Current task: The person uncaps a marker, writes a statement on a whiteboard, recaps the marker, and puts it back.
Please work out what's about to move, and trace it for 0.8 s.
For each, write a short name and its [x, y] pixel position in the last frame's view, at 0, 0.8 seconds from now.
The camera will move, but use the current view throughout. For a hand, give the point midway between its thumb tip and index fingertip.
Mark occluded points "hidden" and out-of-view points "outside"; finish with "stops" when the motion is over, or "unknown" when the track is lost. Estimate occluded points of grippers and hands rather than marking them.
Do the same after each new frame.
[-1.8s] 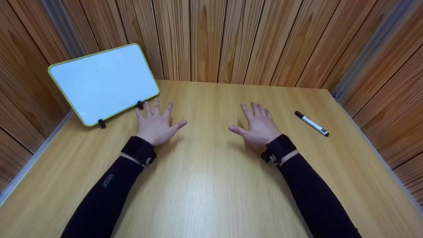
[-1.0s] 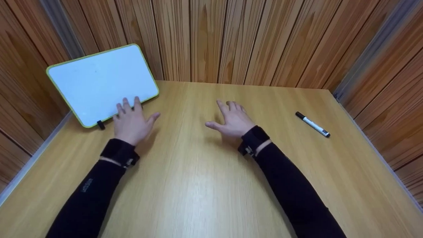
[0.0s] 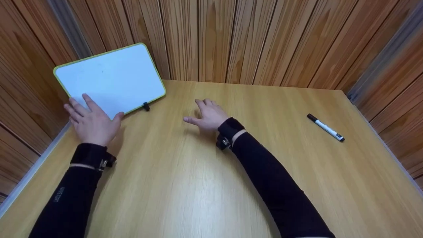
left hand: [106, 104] [89, 99]
right hand: [193, 110] [175, 107]

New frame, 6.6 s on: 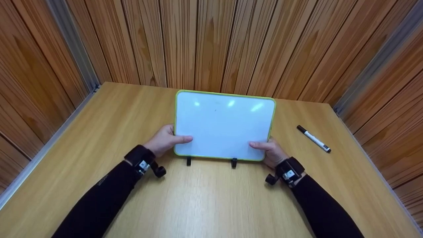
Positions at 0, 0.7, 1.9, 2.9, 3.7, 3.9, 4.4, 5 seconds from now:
small whiteboard with green frame: [224, 126] [226, 131] [227, 136] stops
left hand: [196, 133] [197, 139] [198, 145] [193, 139] [195, 142] stops
right hand: [251, 138] [254, 144] [258, 148] [282, 130] [314, 130] [315, 132] [314, 138] [314, 141]

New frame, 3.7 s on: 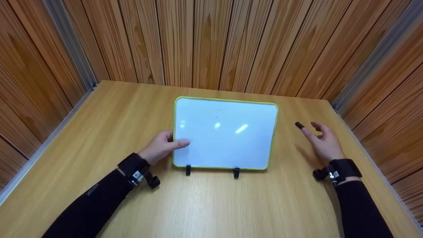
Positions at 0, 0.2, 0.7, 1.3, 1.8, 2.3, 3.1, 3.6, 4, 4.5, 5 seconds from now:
white marker pen: [311, 134] [311, 134] [311, 134] [312, 137] [310, 138] [310, 134] [300, 110] [289, 113] [269, 122] [248, 137] [232, 154]
black marker cap: [299, 125] [299, 125] [299, 125] [301, 125] [303, 126] [298, 124] [295, 92] [283, 93] [261, 104] [234, 123] [216, 142]
left hand: [193, 139] [193, 139] [193, 140] [194, 139] [194, 140] [194, 139] [185, 125] [167, 110] [177, 112] [206, 124] [220, 140]
right hand: [312, 126] [313, 128] [313, 134] [312, 138] [314, 140] [313, 134] [303, 113] [292, 116] [274, 126] [253, 142] [237, 156]

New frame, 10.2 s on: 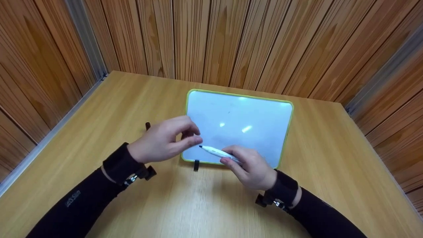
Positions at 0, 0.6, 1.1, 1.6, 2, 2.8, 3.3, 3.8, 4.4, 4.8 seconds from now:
small whiteboard with green frame: [237, 129] [237, 129] [237, 129] [237, 129] [237, 129] [237, 129] [237, 129] [243, 132] [249, 132] [247, 131]
white marker pen: [220, 153] [220, 156] [225, 156] [232, 156] [235, 160] [248, 147] [249, 144] [250, 143] [243, 134] [233, 130]
left hand: [203, 141] [210, 156] [209, 157] [214, 160] [217, 163] [189, 113] [197, 135] [205, 137] [211, 138] [209, 140]
right hand: [224, 159] [223, 162] [225, 158] [230, 157] [227, 160] [240, 147] [241, 145] [242, 143] [235, 134] [225, 130]

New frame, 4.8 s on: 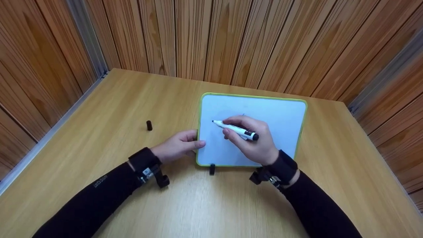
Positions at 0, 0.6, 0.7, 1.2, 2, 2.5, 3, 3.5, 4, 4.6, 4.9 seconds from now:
white marker pen: [235, 130] [233, 129] [232, 129] [231, 131] [229, 142] [227, 146] [228, 146] [230, 138] [230, 138] [232, 137] [235, 137]
right hand: [227, 129] [226, 128] [225, 128] [224, 129] [221, 142] [220, 148] [220, 146] [223, 138] [222, 138] [225, 138] [227, 137]

